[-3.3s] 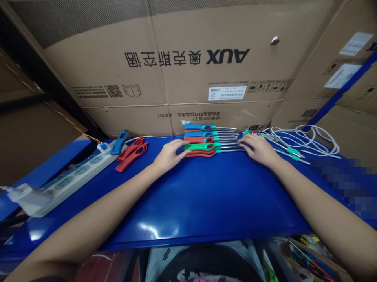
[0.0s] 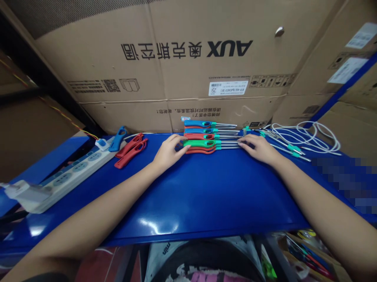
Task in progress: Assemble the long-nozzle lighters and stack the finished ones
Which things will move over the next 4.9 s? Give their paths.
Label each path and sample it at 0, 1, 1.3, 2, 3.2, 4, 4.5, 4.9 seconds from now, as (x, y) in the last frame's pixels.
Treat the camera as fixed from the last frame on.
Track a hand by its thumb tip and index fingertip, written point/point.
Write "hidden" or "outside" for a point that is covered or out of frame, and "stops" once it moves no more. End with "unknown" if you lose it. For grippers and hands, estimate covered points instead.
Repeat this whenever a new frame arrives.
red handle shell base half: (130, 156) (137, 151) (151, 152) (204, 179) (212, 186) (211, 186) (205, 181) (199, 178)
red handle shell cover half: (130, 153) (137, 148) (150, 150) (204, 175) (210, 171) (209, 170) (203, 168) (201, 165)
metal nozzle tube with green collar: (292, 154) (292, 154) (292, 154) (292, 154) (292, 154) (286, 148) (283, 137) (236, 160)
left hand: (189, 146)/(188, 141) (137, 157)/(134, 146) (145, 158)/(149, 152) (198, 183)/(203, 168) (202, 181)/(205, 173) (204, 190)/(201, 185) (197, 184)/(194, 179) (203, 181)/(202, 153)
right hand: (239, 144)/(236, 143) (242, 144)/(236, 139) (232, 169)/(223, 163) (222, 184)/(223, 181) (228, 172)/(230, 174) (283, 149)/(284, 149) (283, 140)/(284, 137) (238, 164)/(236, 160)

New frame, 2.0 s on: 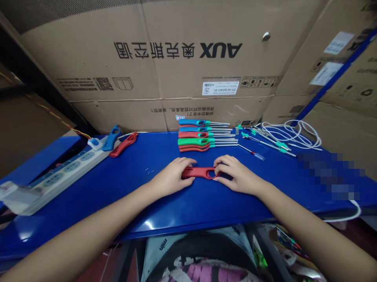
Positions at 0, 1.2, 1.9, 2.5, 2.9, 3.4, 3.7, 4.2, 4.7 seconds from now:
red handle shell base half: (198, 174) (206, 181) (204, 180) (199, 176) (193, 173) (196, 174) stops
red handle shell cover half: (198, 171) (203, 167) (203, 166) (197, 164) (195, 162) stops
metal nozzle tube with green collar: (278, 149) (278, 149) (274, 145) (271, 135) (228, 156) (226, 165) (228, 170) (228, 173) (228, 174)
left hand: (193, 179)/(198, 165) (197, 177)/(199, 170) (198, 186)/(195, 181) (192, 180)/(189, 176) (197, 177)/(196, 150) (195, 168)/(199, 166) (197, 170)/(198, 167) (195, 173)/(198, 173) (195, 174)/(198, 174)
right hand: (216, 179)/(217, 177) (221, 168)/(223, 170) (272, 146)/(272, 146) (271, 137)/(272, 134) (230, 160)/(228, 156) (225, 166)/(220, 165) (225, 173)/(224, 172) (227, 177)/(224, 174) (226, 177)/(225, 176)

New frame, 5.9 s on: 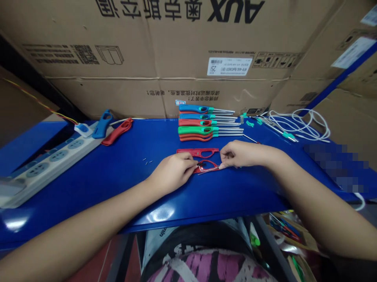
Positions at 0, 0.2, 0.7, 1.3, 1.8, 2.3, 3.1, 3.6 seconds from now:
right hand: (219, 169)/(227, 166) (218, 167)/(219, 164) (203, 165)/(203, 168) (207, 164)/(209, 168) (211, 167)/(209, 168) (211, 169)/(214, 168) (212, 173)/(210, 171) (212, 167)/(213, 167)

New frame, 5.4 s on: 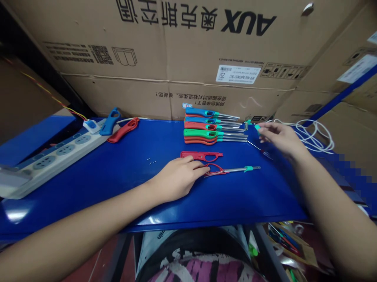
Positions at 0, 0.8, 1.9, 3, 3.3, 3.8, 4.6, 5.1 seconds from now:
small green plastic trigger: (257, 127) (238, 159) (207, 172) (205, 172) (208, 171) stops
small clear gas tank with valve: hidden hidden hidden hidden hidden hidden (270, 133) (257, 121)
left hand: (198, 175)/(210, 170) (198, 176)/(205, 165) (197, 177)/(203, 172) (196, 179)/(209, 171) (197, 178)/(206, 167) (200, 177)/(202, 172) (200, 175)/(204, 172) (209, 173)/(212, 162)
right hand: (256, 129)/(256, 129) (243, 160)/(242, 156) (214, 172)/(214, 176) (252, 139)/(249, 137) (275, 135)/(279, 133) (272, 133)/(270, 133) (267, 135)/(266, 133) (265, 126)/(260, 123)

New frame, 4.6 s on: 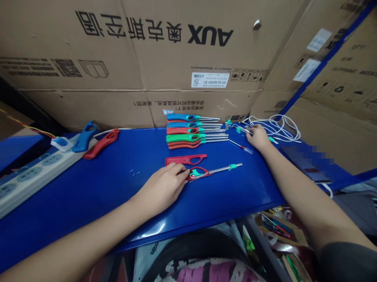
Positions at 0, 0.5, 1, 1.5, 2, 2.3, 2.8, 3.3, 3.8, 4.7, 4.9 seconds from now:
small clear gas tank with valve: (248, 131) (233, 122) (181, 157) (175, 156) (181, 158) (184, 160) (185, 165) (186, 167) (187, 169) (191, 169) (191, 169)
left hand: (186, 179)/(190, 175) (193, 177)/(196, 165) (187, 160)/(187, 160) (182, 156)/(180, 162) (188, 158)/(186, 163) (189, 162)/(187, 165) (188, 167)/(190, 165) (190, 169)/(192, 168) (192, 172)/(192, 168) (191, 168)/(192, 177) (190, 168)/(189, 180)
right hand: (246, 133)/(245, 130) (239, 125)/(235, 123) (196, 178)/(184, 166) (196, 181)/(194, 182) (196, 169)/(198, 167) (199, 166)/(197, 164) (198, 168)/(197, 170) (199, 166)/(196, 168) (200, 174)/(196, 169) stops

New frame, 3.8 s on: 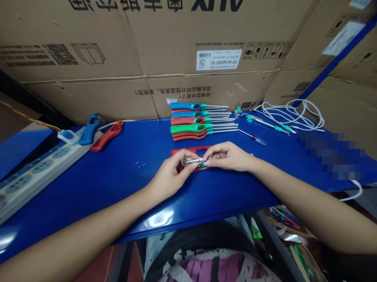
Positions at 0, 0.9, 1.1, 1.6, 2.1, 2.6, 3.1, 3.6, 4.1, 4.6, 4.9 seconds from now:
small clear gas tank with valve: (193, 161) (197, 162) (197, 162) (196, 161) (196, 161) (197, 162) (199, 163) (199, 164) stops
left hand: (198, 165)/(199, 160) (197, 161)/(199, 169) (197, 160)/(195, 173) (195, 158)/(194, 173) (195, 158)/(193, 174) (196, 160)/(199, 169) (197, 161)/(200, 165) (199, 163)/(202, 168) (201, 164)/(204, 165) (203, 165)/(206, 165) (204, 170)/(208, 164)

